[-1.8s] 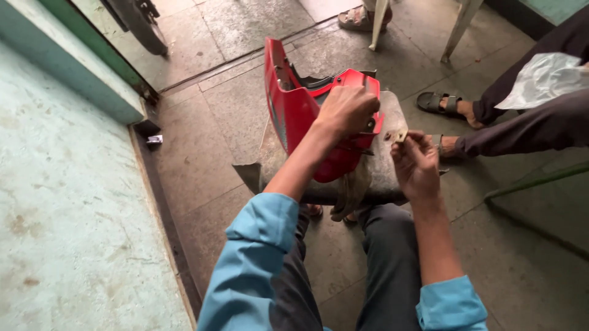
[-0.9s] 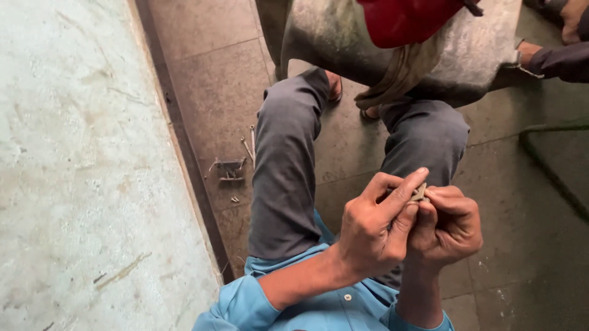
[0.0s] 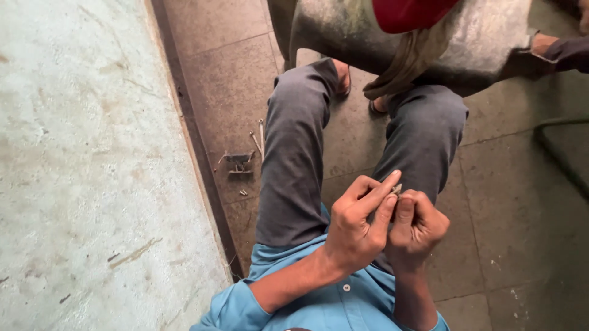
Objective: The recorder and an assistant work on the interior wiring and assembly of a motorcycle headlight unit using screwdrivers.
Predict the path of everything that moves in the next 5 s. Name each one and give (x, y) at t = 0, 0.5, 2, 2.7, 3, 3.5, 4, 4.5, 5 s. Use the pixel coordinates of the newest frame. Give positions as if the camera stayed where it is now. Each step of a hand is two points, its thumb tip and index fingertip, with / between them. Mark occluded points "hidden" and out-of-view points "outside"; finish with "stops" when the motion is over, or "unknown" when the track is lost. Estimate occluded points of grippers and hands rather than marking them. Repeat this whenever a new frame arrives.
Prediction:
small metal bracket: (396, 190) (393, 192) (407, 187) (448, 243) (432, 242) (423, 212) (563, 35) outside outside
left hand: (391, 199)/(398, 174) (390, 203)/(391, 173) (397, 188)/(407, 180) (435, 244)/(447, 231) (428, 256)/(447, 243) (408, 240)/(429, 216) (542, 59)/outside outside outside
right hand: (412, 197)/(402, 205) (395, 190)/(385, 194) (394, 226)/(398, 219) (443, 217)/(429, 223) (430, 248)/(403, 257) (438, 207)/(408, 219) (566, 35)/(541, 58) outside outside

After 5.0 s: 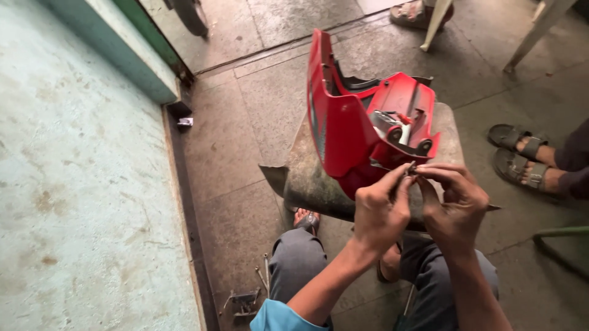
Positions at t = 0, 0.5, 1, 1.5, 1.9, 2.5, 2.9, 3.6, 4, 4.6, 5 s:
small metal bracket: (410, 170) (406, 170) (404, 169) stops
small metal bolt: (414, 171) (412, 172) (410, 171) (408, 171) (409, 173) (410, 172) (407, 169) (402, 173) hidden hidden hidden
left hand: (408, 178)/(409, 160) (404, 178)/(406, 160) (402, 176)/(404, 160) (401, 177)/(404, 162) (399, 176)/(402, 161) stops
right hand: (420, 177)/(422, 167) (415, 176)/(419, 167) (414, 174)/(417, 165) (412, 176)/(417, 165) (409, 179)/(417, 162) (407, 180)/(417, 155) (411, 175)/(415, 161) (407, 175)/(409, 162) (407, 176)/(405, 165) (414, 176)/(415, 162) (411, 176)/(411, 166)

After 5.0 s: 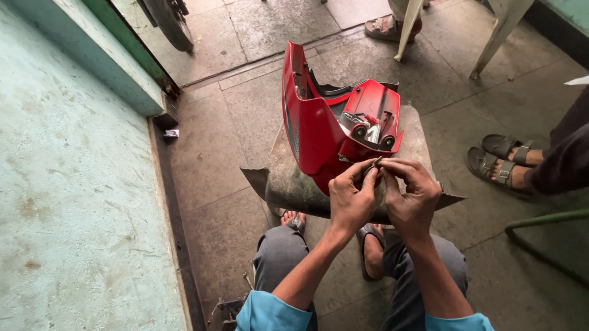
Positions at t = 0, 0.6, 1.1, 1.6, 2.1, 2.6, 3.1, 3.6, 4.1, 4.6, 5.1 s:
red motorcycle headlight cowl: (339, 120) (339, 120) (339, 120) (339, 120) (339, 120) (339, 120) (352, 129) (358, 130) (362, 130) (362, 130) (350, 130)
small metal bracket: (376, 163) (372, 162) (385, 159) (390, 155) (392, 174) (392, 160) (392, 147) (392, 136) (395, 139) (396, 135) (401, 126)
small metal bolt: hidden hidden (387, 162) (393, 157) (401, 168) (423, 133) (400, 143) (406, 146) (407, 152) (407, 158) (422, 139)
left hand: (375, 169)/(378, 158) (374, 168)/(377, 159) (379, 164)/(382, 153) (384, 159)/(387, 149) (390, 184)/(400, 159) (403, 130)/(400, 124) (398, 134)/(396, 130) (395, 147)/(396, 134) (394, 150)/(393, 136) (392, 155)/(407, 130) (399, 128)/(407, 111)
right hand: (386, 171)/(385, 162) (379, 171)/(378, 160) (389, 169)/(392, 158) (397, 162)/(398, 150) (404, 172)/(397, 170) (427, 137)/(423, 132) (405, 146)/(404, 138) (407, 150)/(407, 144) (418, 168)/(411, 153) (415, 160)/(410, 150) (423, 141)/(430, 139)

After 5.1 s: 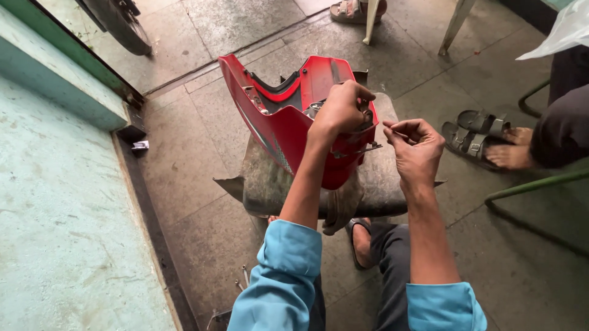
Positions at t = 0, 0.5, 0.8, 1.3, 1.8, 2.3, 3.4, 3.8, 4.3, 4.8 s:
red motorcycle headlight cowl: (308, 120) (302, 122) (302, 122) (311, 115) (319, 111) (323, 110) (315, 102) (305, 105) (288, 108) (279, 111)
small metal bracket: (365, 112) (370, 108) (369, 108) (370, 102) (372, 95) hidden (377, 98) (372, 99) (370, 105) (374, 110)
small metal bolt: (386, 127) (376, 124) (377, 124) (379, 121) (381, 120) (383, 121) (375, 116) (378, 120) (371, 125) (365, 124)
left hand: (363, 115)/(371, 96) (369, 119)/(377, 93) (369, 115)/(367, 97) (372, 118)/(362, 88) (371, 104)/(366, 83) (359, 85)/(360, 75) (376, 104)/(368, 100) (373, 104)/(367, 98) (365, 108)/(366, 103) (365, 111)/(366, 103)
right hand: (387, 129)/(393, 127) (378, 126)/(381, 118) (379, 125)/(382, 117) (381, 124)/(384, 116) (382, 122)/(385, 117) (383, 123)/(388, 117) (378, 119)/(380, 114) (380, 123)/(383, 117) (373, 126)/(375, 119) (368, 126)/(371, 124)

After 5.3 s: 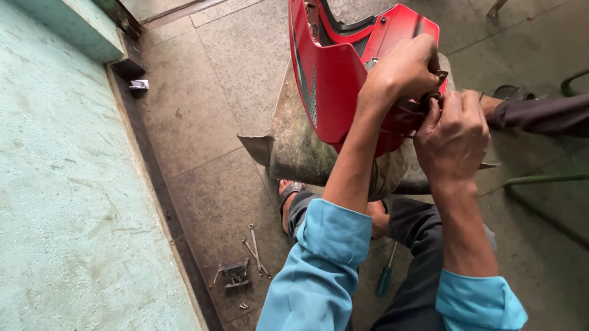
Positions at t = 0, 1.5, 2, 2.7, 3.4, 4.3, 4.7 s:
red motorcycle headlight cowl: (361, 72) (368, 72) (372, 71) (377, 74) (377, 78) stops
small metal bracket: (440, 78) (445, 83) (446, 86) (444, 88) (437, 92) (434, 93) (433, 100)
left hand: (427, 80)/(428, 75) (433, 92)/(435, 82) (435, 93)/(432, 82) (435, 96)/(435, 82) (433, 102)/(427, 88) (430, 107)/(424, 89) (429, 110)/(423, 96)
right hand: (436, 101)/(443, 107) (447, 97)/(451, 115) (439, 108)/(446, 120) (443, 103)/(449, 117) (437, 117)/(445, 110) (438, 117)/(445, 123) (436, 122)/(442, 123)

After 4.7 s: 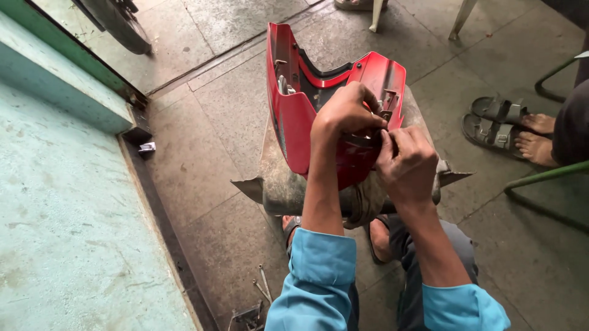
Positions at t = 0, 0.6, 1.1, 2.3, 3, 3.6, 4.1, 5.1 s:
red motorcycle headlight cowl: (331, 110) (330, 110) (333, 111) (334, 112) (331, 122) (328, 122) (328, 120) (323, 120)
small metal bracket: (384, 116) (379, 115) (382, 113) (381, 115) (375, 128) (372, 127) stops
left hand: (382, 125)/(375, 114) (378, 123)/(371, 115) (378, 126)/(374, 117) (376, 127)/(370, 120) (372, 138)/(366, 133) (370, 134)/(367, 129) (370, 130)/(374, 125) (366, 128)/(373, 122)
right hand: (384, 134)/(389, 134) (382, 137)/(386, 135) (382, 131)/(388, 137) (382, 131)/(386, 137) (380, 154)/(381, 147) (386, 145)/(389, 144) (375, 149)/(379, 141) (380, 149)/(378, 139)

